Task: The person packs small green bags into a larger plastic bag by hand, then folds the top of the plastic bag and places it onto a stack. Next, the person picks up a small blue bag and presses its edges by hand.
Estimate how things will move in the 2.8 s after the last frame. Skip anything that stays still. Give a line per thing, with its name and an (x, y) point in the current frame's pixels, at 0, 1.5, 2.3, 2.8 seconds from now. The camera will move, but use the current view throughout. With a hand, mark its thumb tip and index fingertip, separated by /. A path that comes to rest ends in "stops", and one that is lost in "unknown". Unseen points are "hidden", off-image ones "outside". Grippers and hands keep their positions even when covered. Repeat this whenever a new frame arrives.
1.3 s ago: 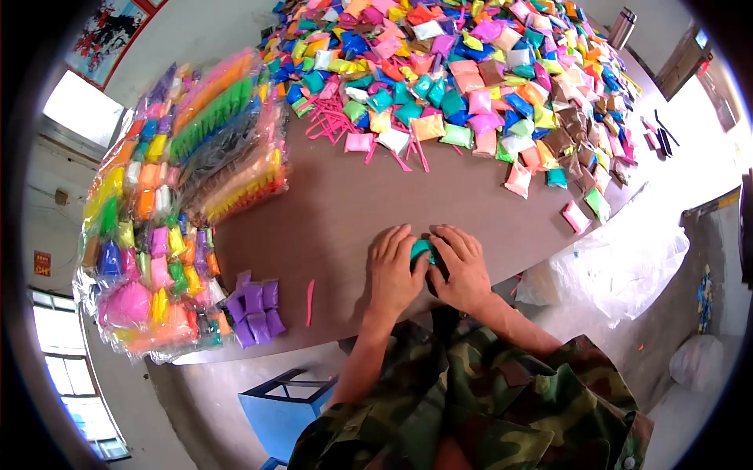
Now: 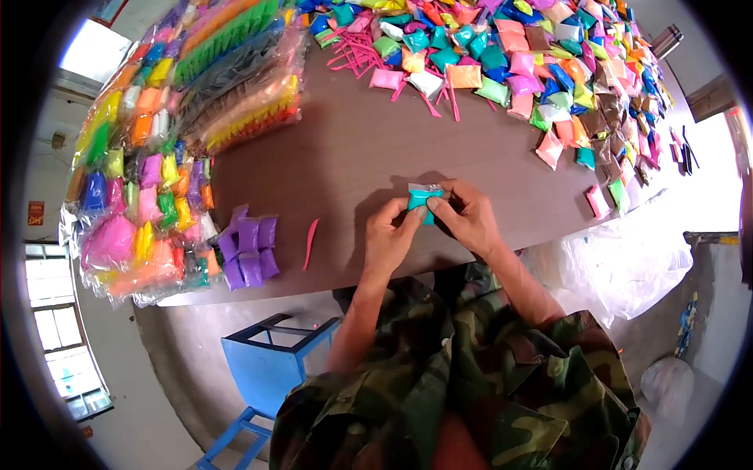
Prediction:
small teal clay packet: (425, 202) (421, 197) (376, 181) (369, 180)
left hand: (420, 209)/(418, 204) (413, 209)/(412, 204) (370, 184)/(362, 183) (365, 188)/(351, 182)
right hand: (434, 201)/(434, 190) (433, 209)/(437, 197) (449, 206)/(443, 195) (475, 222)/(470, 211)

